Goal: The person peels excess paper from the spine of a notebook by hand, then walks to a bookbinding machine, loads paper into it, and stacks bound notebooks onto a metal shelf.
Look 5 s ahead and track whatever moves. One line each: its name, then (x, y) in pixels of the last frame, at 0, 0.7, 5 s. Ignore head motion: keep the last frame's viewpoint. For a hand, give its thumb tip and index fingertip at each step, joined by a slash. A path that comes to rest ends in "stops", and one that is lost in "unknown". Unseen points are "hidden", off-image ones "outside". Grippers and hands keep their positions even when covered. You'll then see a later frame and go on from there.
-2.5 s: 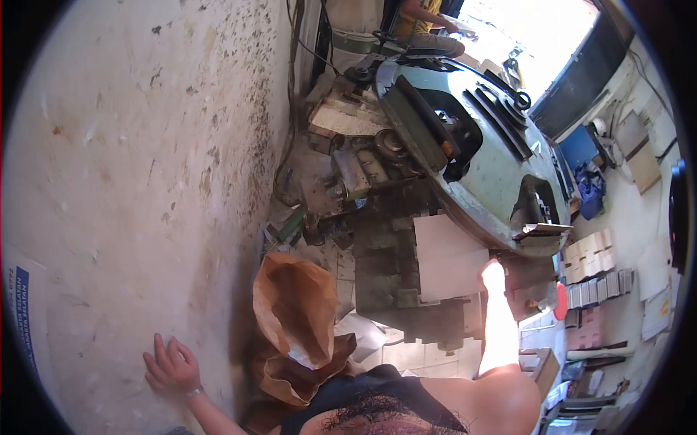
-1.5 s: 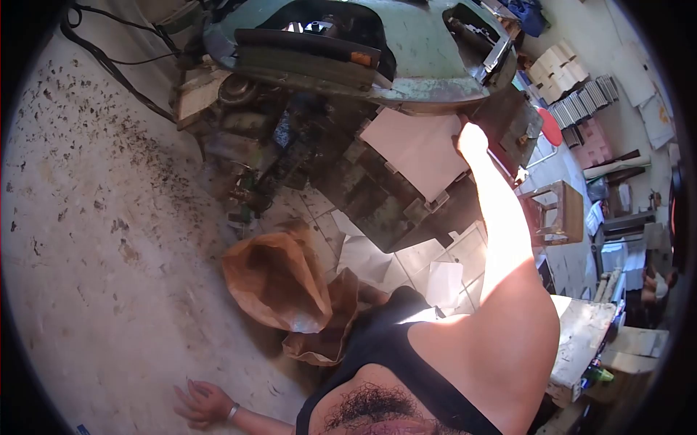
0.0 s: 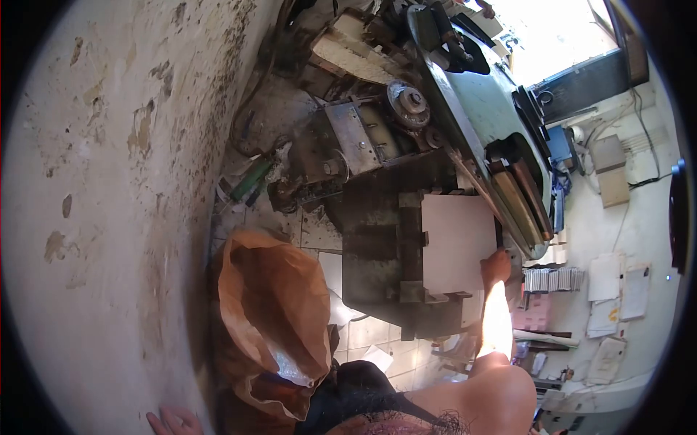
left hand: (170, 407)/(162, 405) (179, 416)/(178, 417) unknown
right hand: (489, 261)/(498, 253) (478, 249)/(487, 241) unknown

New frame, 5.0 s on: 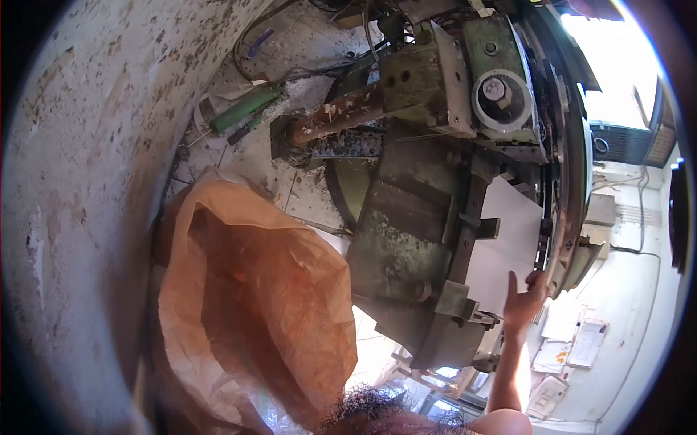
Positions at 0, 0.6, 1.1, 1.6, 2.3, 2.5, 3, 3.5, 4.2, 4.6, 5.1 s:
small metal hand tool: hidden hidden (514, 319) hidden hidden hidden hidden hidden hidden (485, 332) (509, 282)

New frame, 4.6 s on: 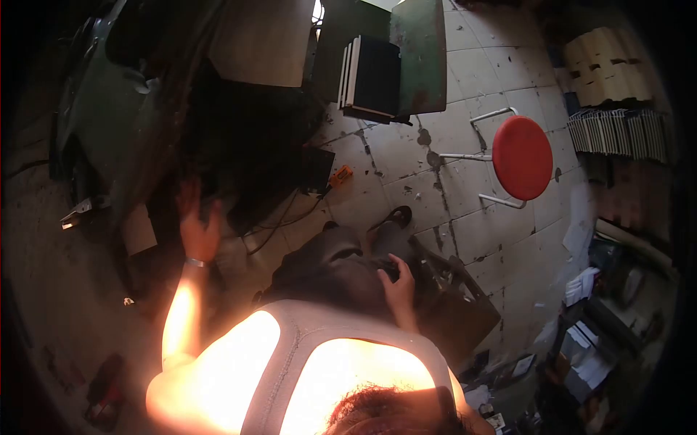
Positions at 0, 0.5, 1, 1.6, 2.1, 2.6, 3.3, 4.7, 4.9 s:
black-covered notebook: hidden hidden hidden hidden hidden hidden (156, 136) (212, 16) (219, 7)
small metal hand tool: (389, 269) (491, 94) hidden hidden hidden hidden hidden hidden hidden
left hand: (221, 202)/(200, 178) (367, 163)/(351, 147) (433, 163)/(408, 150) (441, 147)/(411, 148) (445, 150)/(411, 156) (449, 155)/(417, 167) (445, 156)/(415, 167) (438, 160)/(414, 170) (436, 160)/(412, 171)
right hand: (379, 271)/(391, 255) (479, 103)/(480, 90) (499, 131)/(498, 121) (471, 102)/(466, 91) (433, 33)/(429, 23) (433, 24)/(427, 19) (433, 5)/outside (198, 20)/(171, 44) (214, 9)/(189, 27)

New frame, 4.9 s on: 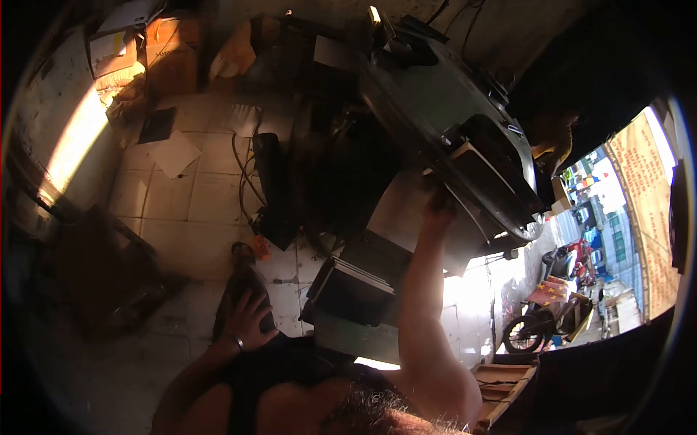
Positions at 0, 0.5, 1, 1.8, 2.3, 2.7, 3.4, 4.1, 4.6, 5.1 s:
black-covered notebook: (463, 196) (415, 254) (368, 293) (351, 294) stops
black-covered notebook: hidden hidden hidden hidden (392, 124) (392, 124) (392, 124) (392, 124) (445, 202) (472, 252)
left hand: (276, 332)/(269, 308) (273, 334)/(269, 310) (275, 333)/(271, 310) (278, 333)/(275, 311) (279, 333)/(274, 312) (278, 333)/(273, 310) (283, 298)/(281, 279) (469, 88)/(466, 75) unknown
right hand: (462, 193)/(456, 174) (412, 270)/(417, 265) (396, 289)/(395, 279) (371, 301)/(405, 287) (387, 214)/(394, 201) (395, 146)/(396, 139) (436, 148)/(434, 137) (447, 196)/(442, 187) unknown

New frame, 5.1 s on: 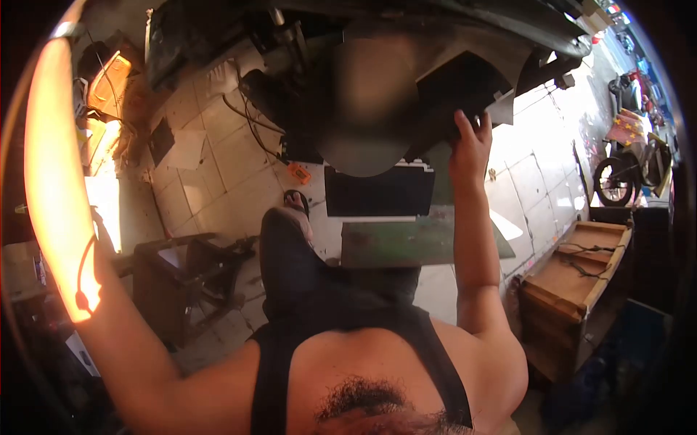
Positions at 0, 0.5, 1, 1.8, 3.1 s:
black-covered notebook: (462, 89) (376, 199) (396, 201) (389, 197) hidden
right hand: (461, 113)/(470, 101) (437, 147)/(436, 124) (442, 199)/(457, 200) (441, 172)/(468, 155) (223, 220)/(215, 203)

